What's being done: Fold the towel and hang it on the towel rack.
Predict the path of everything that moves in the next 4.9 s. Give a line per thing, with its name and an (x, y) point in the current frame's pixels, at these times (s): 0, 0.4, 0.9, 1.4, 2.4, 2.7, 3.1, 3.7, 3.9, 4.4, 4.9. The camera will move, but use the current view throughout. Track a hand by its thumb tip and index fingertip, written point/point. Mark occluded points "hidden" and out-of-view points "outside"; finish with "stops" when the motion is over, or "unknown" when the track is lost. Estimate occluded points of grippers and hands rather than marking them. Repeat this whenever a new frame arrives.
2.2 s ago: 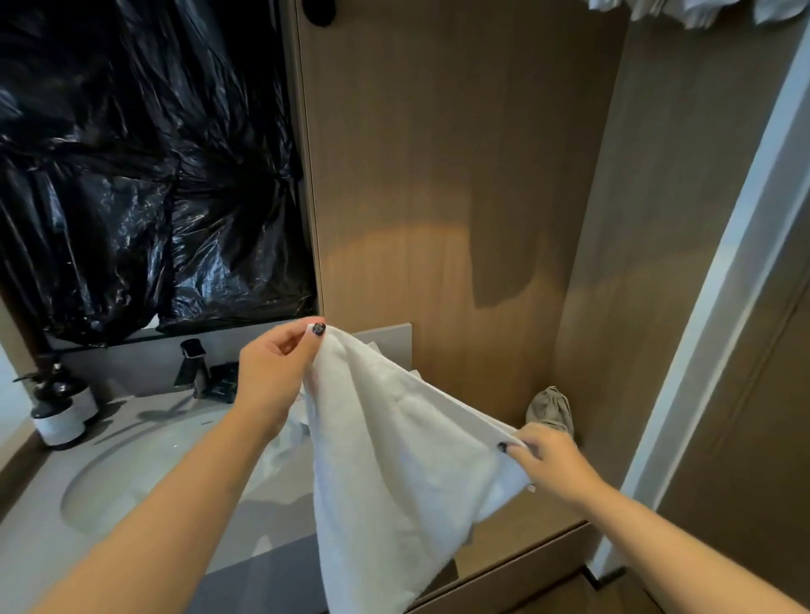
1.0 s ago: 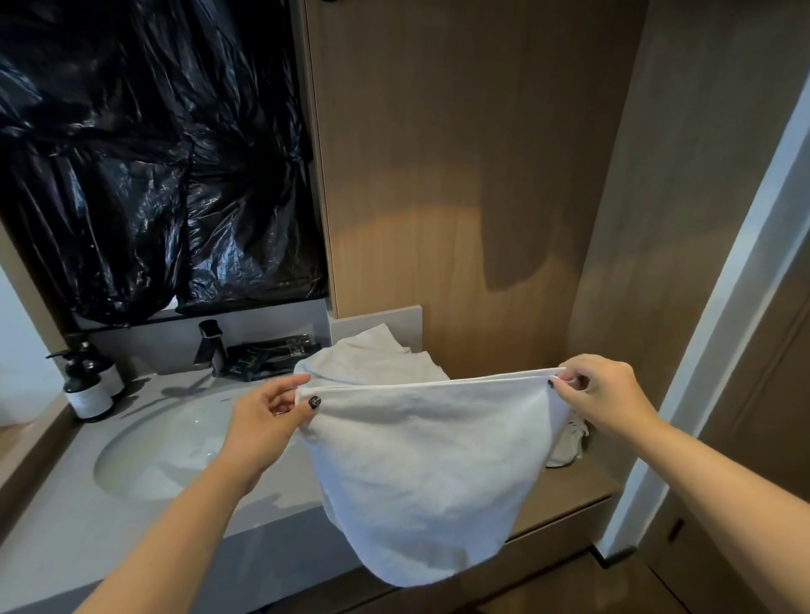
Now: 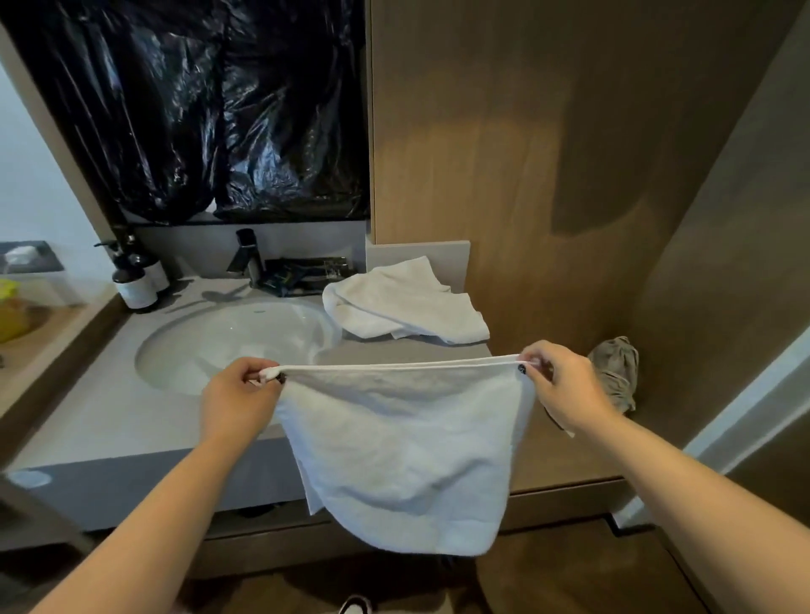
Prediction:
white towel: (408, 453) (382, 395) (386, 408) (389, 405) (389, 405) (389, 405) (389, 412) stops
left hand: (278, 376)/(280, 366) (282, 328)/(283, 318) (331, 363)/(320, 328) (348, 373)/(343, 352) (300, 453)/(293, 421) (273, 515)/(272, 485) (290, 476)/(292, 460) (306, 449)/(303, 468) (300, 441)/(304, 458) (287, 480)/(290, 473) (291, 468)/(297, 468)
right hand: (522, 369)/(515, 362) (480, 302)/(477, 303) (442, 338)/(452, 314) (388, 363)/(396, 341) (384, 422)/(381, 398) (364, 477)/(359, 455) (344, 486)/(341, 471) (305, 512)/(326, 478) (278, 494)/(320, 461) (309, 491)/(302, 489) (305, 492)/(304, 479)

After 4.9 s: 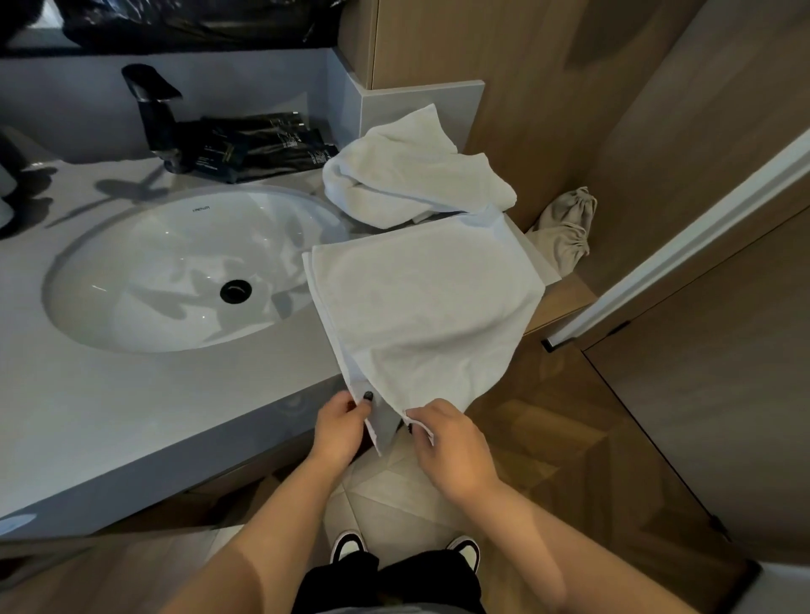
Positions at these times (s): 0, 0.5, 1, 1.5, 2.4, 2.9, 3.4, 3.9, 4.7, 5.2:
white towel: (424, 311) (424, 323) (401, 348) (358, 364) (446, 319) (575, 309) (521, 299) (431, 267) (408, 256) (413, 267)
left hand: (366, 399)/(374, 397) (357, 382)/(378, 382) (307, 397)/(299, 370) (270, 394)/(270, 351) (357, 351)/(353, 355) (470, 309)/(470, 325) (417, 243)/(413, 247) (314, 120)/(310, 122) (327, 261)/(302, 256) (328, 295)/(305, 290)
right hand: (416, 422)/(402, 409) (391, 434)/(368, 419) (356, 291)/(347, 276) (321, 271)/(323, 261) (557, 198)/(553, 204) (752, 192)/(753, 194) (696, 195)/(677, 190) (563, 112)/(556, 109) (512, 236)/(519, 226) (520, 265)/(527, 263)

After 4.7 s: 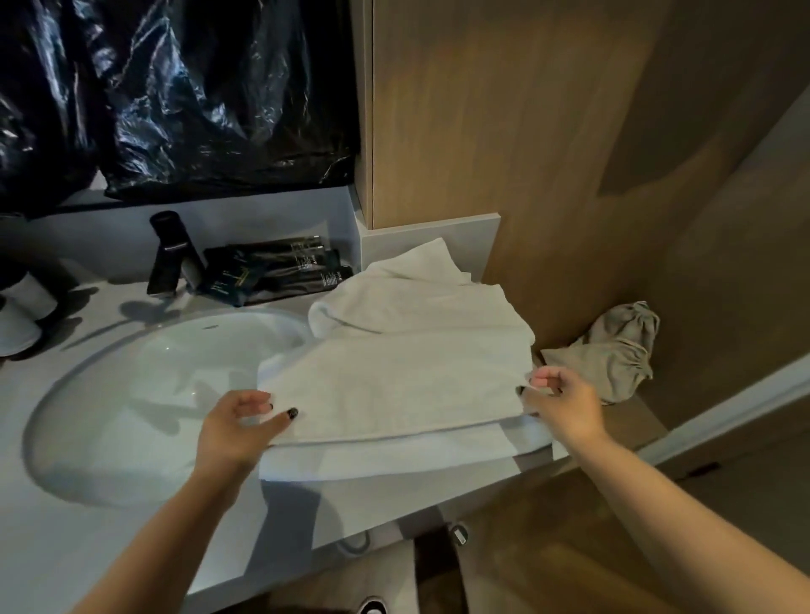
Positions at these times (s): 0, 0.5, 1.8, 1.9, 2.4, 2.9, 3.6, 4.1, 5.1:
white towel: (399, 399) (404, 412) (417, 435) (417, 435) (417, 435) (417, 435) (410, 446) (408, 424) (424, 446)
left hand: (293, 412)/(269, 403) (291, 450)/(272, 437) (346, 447)/(326, 398) (378, 440)/(363, 389) (366, 424)/(333, 379) (360, 409)/(350, 376) (333, 411)/(323, 401) (301, 419)/(325, 405) (364, 495)/(388, 413)
right hand: (519, 392)/(529, 380) (532, 426)/(539, 426) (495, 426)/(487, 387) (438, 420)/(420, 384) (440, 401)/(454, 357) (472, 392)/(486, 353) (484, 372)/(476, 364) (521, 382)/(514, 370) (525, 480)/(504, 451)

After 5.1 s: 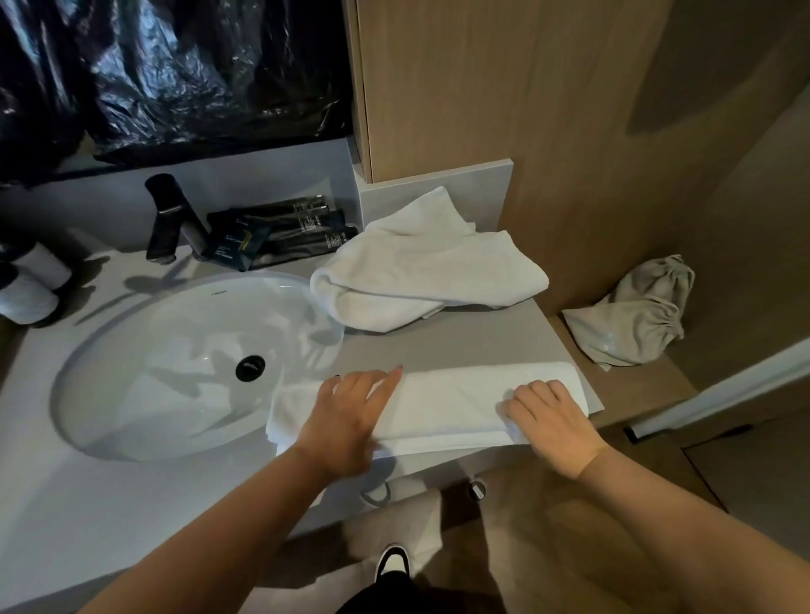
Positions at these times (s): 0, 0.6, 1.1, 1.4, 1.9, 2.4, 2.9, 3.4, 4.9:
white towel: (430, 408) (429, 424) (424, 425) (424, 425) (424, 425) (426, 427) (478, 350) (800, 249) hidden
left hand: (369, 455)/(391, 375) (394, 465)/(403, 408) (384, 450)/(391, 403) (373, 422)/(342, 379) (374, 421)/(337, 382) (372, 429)/(345, 395) (500, 317)/(501, 279) outside/(797, 123) unknown
right hand: (534, 441)/(512, 412) (530, 464)/(523, 451) (433, 405)/(445, 377) (464, 408)/(495, 368) (525, 407)/(590, 398) (541, 430)/(567, 450) (583, 285)/(621, 263) outside unknown

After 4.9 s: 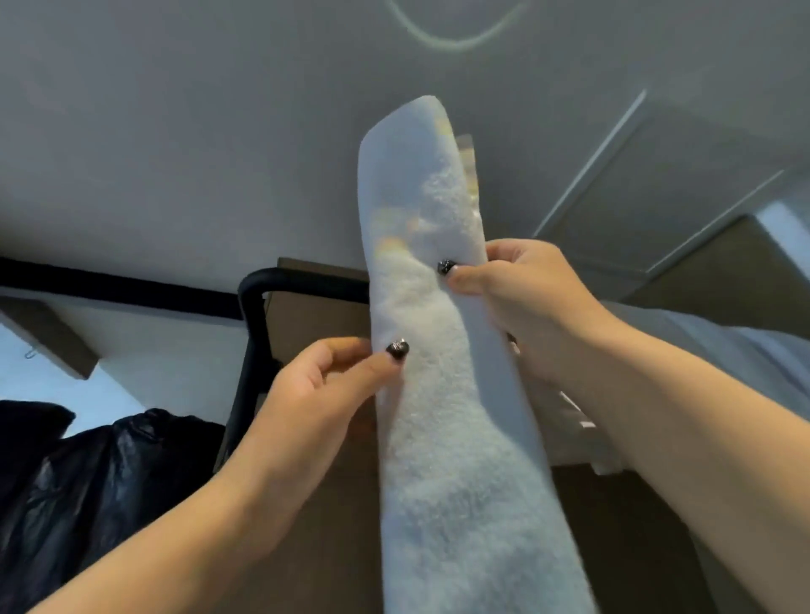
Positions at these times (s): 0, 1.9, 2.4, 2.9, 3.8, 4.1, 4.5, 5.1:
white towel: (449, 392) (423, 368) (405, 370) (410, 359) (421, 355) (430, 357) (430, 357) hidden
left hand: (416, 363)/(393, 354) (401, 384)/(394, 379) (367, 340)/(413, 357) (406, 395)/(404, 397) (416, 391)/(399, 418) (367, 507)/(374, 544) outside unknown
right hand: (445, 287)/(455, 293) (398, 304)/(395, 273) (400, 344)/(378, 292) (427, 395)/(443, 387) (443, 422)/(441, 424) (430, 558)/(440, 543) outside unknown

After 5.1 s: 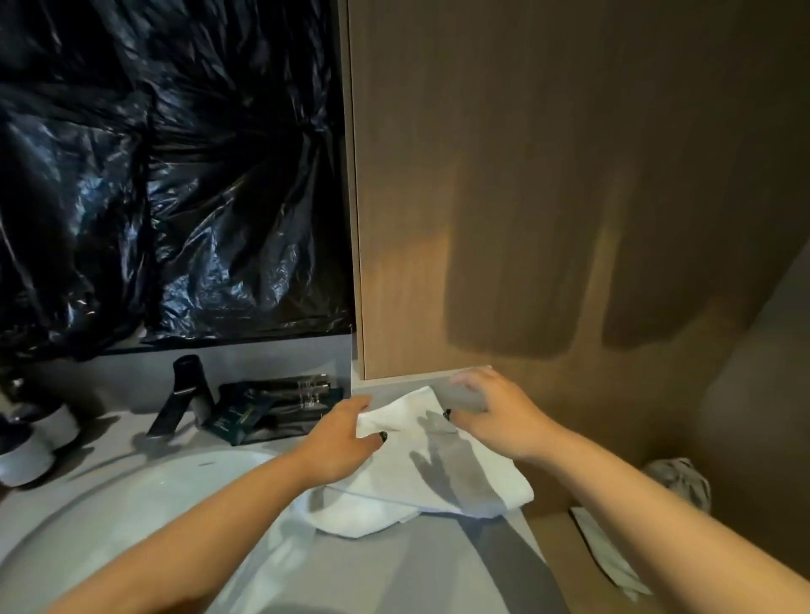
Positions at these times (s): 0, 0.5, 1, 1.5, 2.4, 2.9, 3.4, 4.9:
white towel: (415, 466) (408, 481) (410, 528) outside hidden hidden hidden hidden
left hand: (381, 432)/(371, 398) (365, 449)/(350, 427) (366, 469)/(372, 473) outside outside unknown
right hand: (445, 409)/(442, 379) (463, 441)/(456, 422) (440, 490)/(420, 429) outside unknown

